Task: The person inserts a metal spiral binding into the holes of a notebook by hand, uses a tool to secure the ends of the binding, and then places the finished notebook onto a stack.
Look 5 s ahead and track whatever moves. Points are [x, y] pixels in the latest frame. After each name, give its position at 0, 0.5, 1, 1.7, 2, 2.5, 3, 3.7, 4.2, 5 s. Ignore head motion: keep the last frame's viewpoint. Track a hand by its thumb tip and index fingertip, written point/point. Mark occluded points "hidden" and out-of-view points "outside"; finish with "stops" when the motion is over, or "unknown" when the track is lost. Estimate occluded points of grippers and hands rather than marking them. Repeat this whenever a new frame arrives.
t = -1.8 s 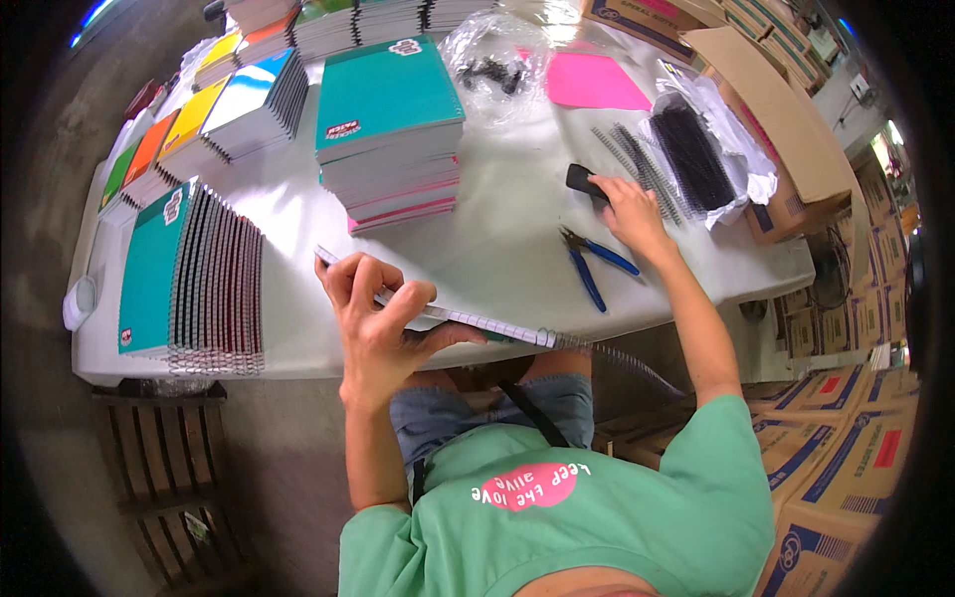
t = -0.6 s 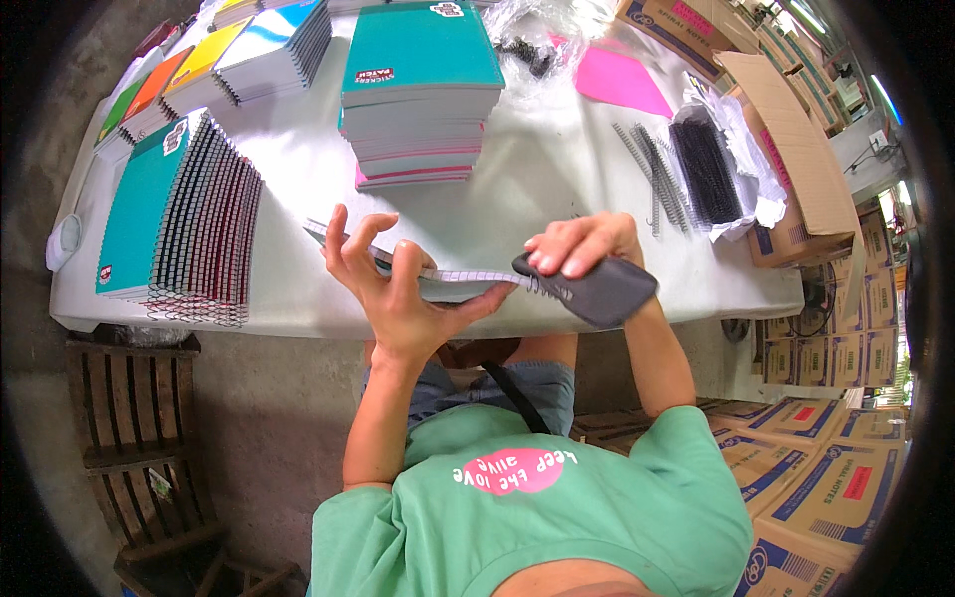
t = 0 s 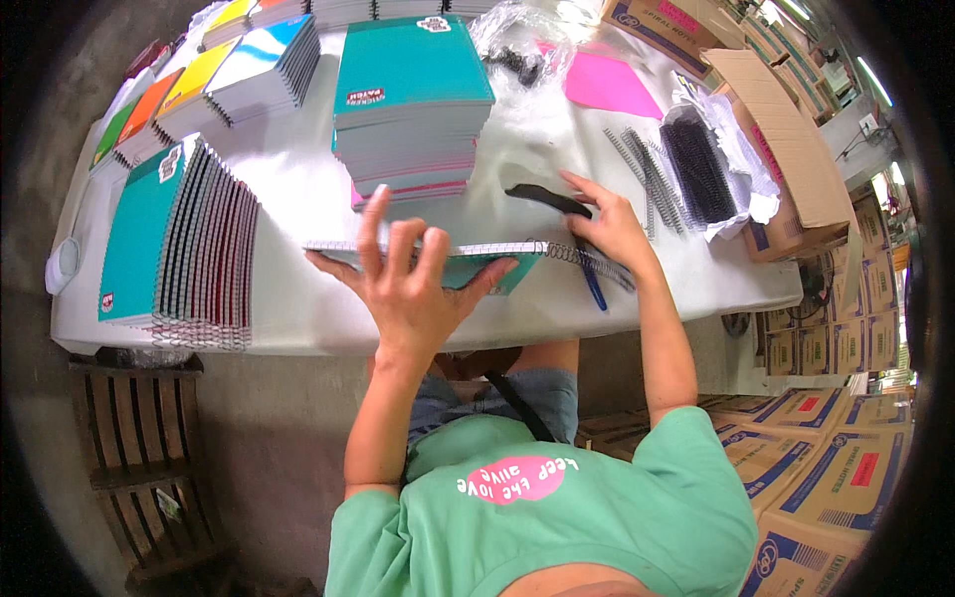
teal notebook: [452, 267] [430, 262] [410, 263] [401, 268] [396, 277] [399, 277] [431, 276] [426, 290] [413, 273] [437, 271]
black metal spiral coil: [582, 258] [580, 271] [584, 266] [588, 235] [585, 236] [586, 235] [583, 309] [577, 322] [575, 325] [541, 280]
black rubber pad: [549, 199] [569, 217] [569, 217] [569, 217] [569, 217] [569, 217] [569, 217] [621, 284] [506, 270] [559, 254]
blue-handled pliers: [591, 273] [603, 263] [712, 246] [583, 285] [572, 284] [577, 276] [622, 210] [623, 221] stops
left hand: [492, 260]/[447, 243] [510, 259]/[488, 221] [538, 252]/[519, 228] [524, 243]/[528, 220] [522, 244]/[532, 224] [526, 242]/[528, 222] [510, 305]/[479, 278] [515, 311]/[477, 293] [513, 310]/[471, 234] [474, 284]/[405, 255]
right hand: [572, 219]/[566, 186] [596, 282]/[606, 237] [701, 260]/[712, 216] [569, 311]/[579, 245] [561, 307]/[575, 249] [574, 285]/[587, 246] [597, 226]/[611, 196] [580, 300]/[572, 280] [541, 264]/[522, 253] [524, 262]/[510, 250]

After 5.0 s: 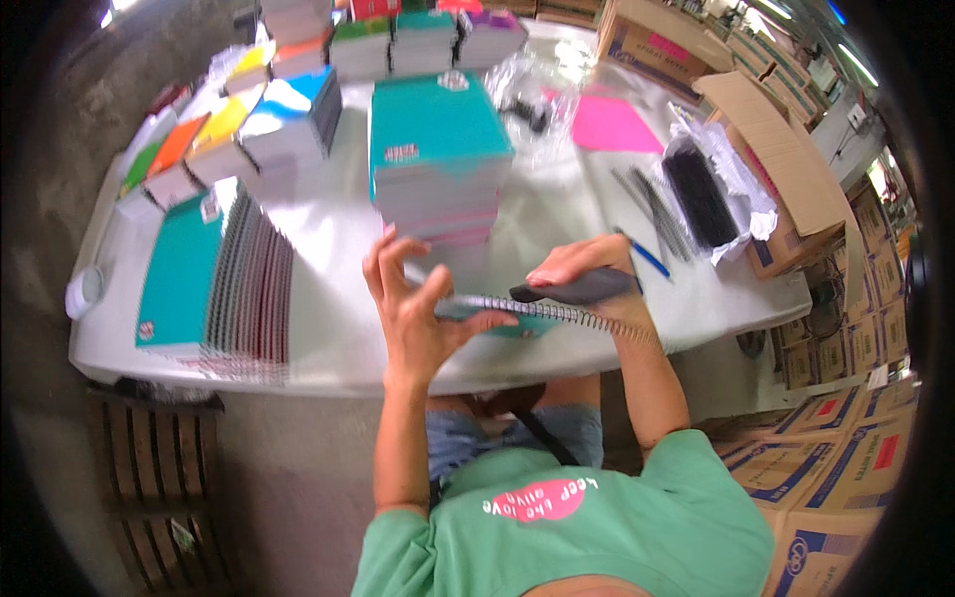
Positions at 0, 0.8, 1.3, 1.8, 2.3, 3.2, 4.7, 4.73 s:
teal notebook: [470, 310] [519, 303] [516, 312] [519, 314] [490, 349] [474, 278] [456, 304] [449, 307]
black metal spiral coil: [564, 313] [551, 291] [539, 297] [518, 291] [502, 345] [478, 264] [457, 262] [454, 263]
black rubber pad: [579, 288] [519, 243] [477, 267] [431, 253] [556, 239] [569, 260] stops
blue-handled pliers: [639, 252] [639, 252] [639, 252] [639, 252] [639, 252] [635, 241] [595, 277] [618, 263]
left hand: [503, 321]/[441, 296] [499, 301]/[435, 260] [489, 300]/[404, 246] [488, 304]/[406, 246] [399, 272]/[404, 291] [412, 305]/[388, 287] [339, 344]/[306, 327] [331, 355]/[293, 342]
right hand: [548, 298]/[536, 288] [533, 265]/[516, 244] [496, 256]/[473, 239] [458, 255]/[435, 236] [578, 259]/[570, 228] [624, 266]/[643, 230] [594, 311]/[590, 282] [599, 299]/[599, 270]

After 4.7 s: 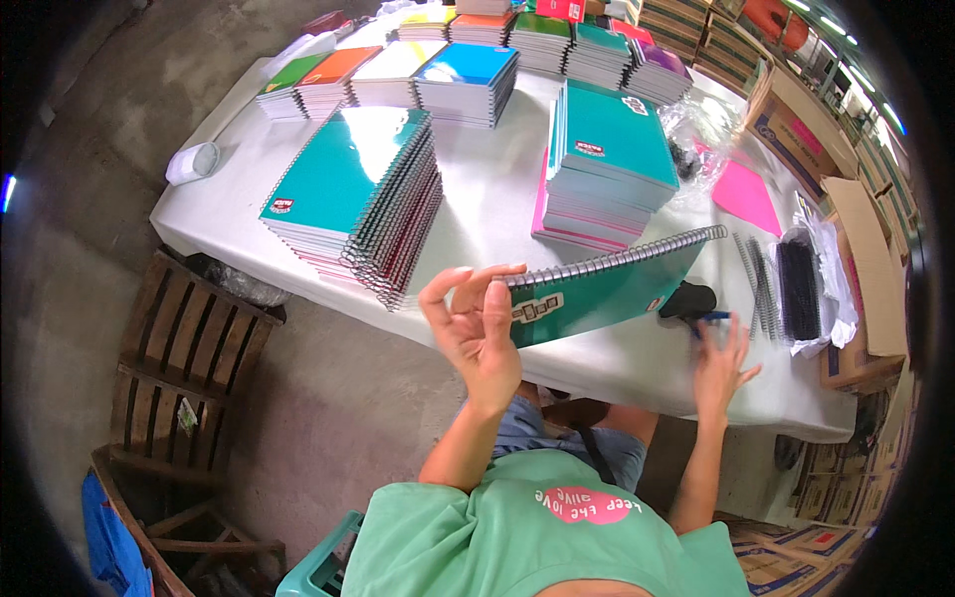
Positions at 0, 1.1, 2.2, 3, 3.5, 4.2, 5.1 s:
teal notebook: [600, 293] [345, 161] stops
black metal spiral coil: [615, 258] [393, 171] stops
teal notebook: [615, 131] [615, 131] [615, 131] [679, 210] [625, 313] [614, 312] [600, 299]
left hand: [494, 291]/[463, 265] [259, 216]/[271, 198] [304, 372]/[282, 295] [662, 260]/[627, 158] [639, 331]/[650, 317] [653, 344]/[634, 322] [679, 348]/[646, 311]
right hand: [694, 346]/[703, 320] [406, 114]/[418, 96] [660, 148]/[686, 156] [719, 250]/[723, 212] [735, 271]/[755, 252] [789, 256]/[780, 218] [695, 344]/[697, 324]

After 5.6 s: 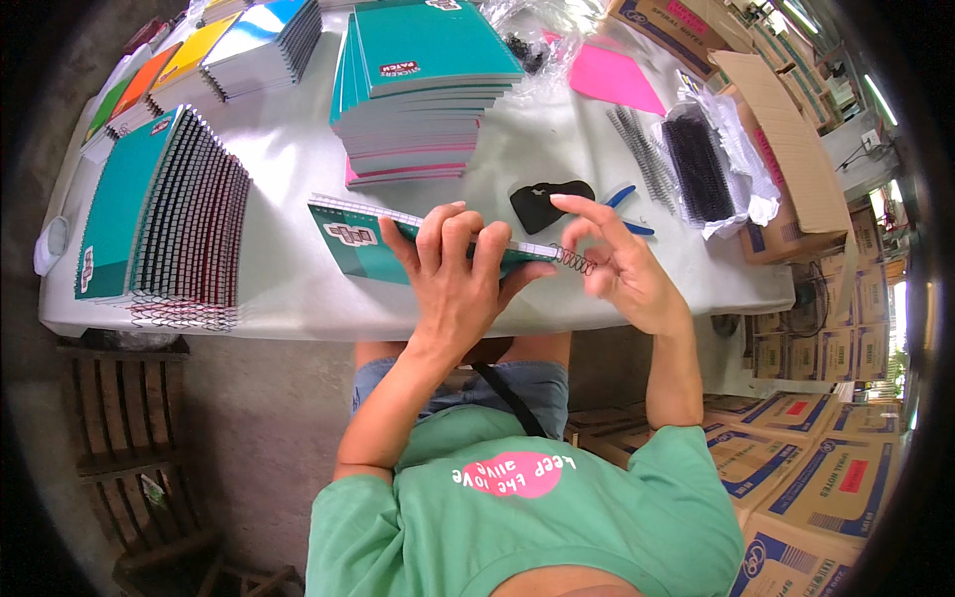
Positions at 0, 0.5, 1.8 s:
black rubber pad: [549, 203] [540, 205] [496, 187]
left hand: [543, 266]/[499, 237] [529, 267]/[483, 232] [456, 244]/[384, 217]
right hand: [569, 261]/[557, 241] [576, 210]/[551, 196] [507, 205]/[487, 183]

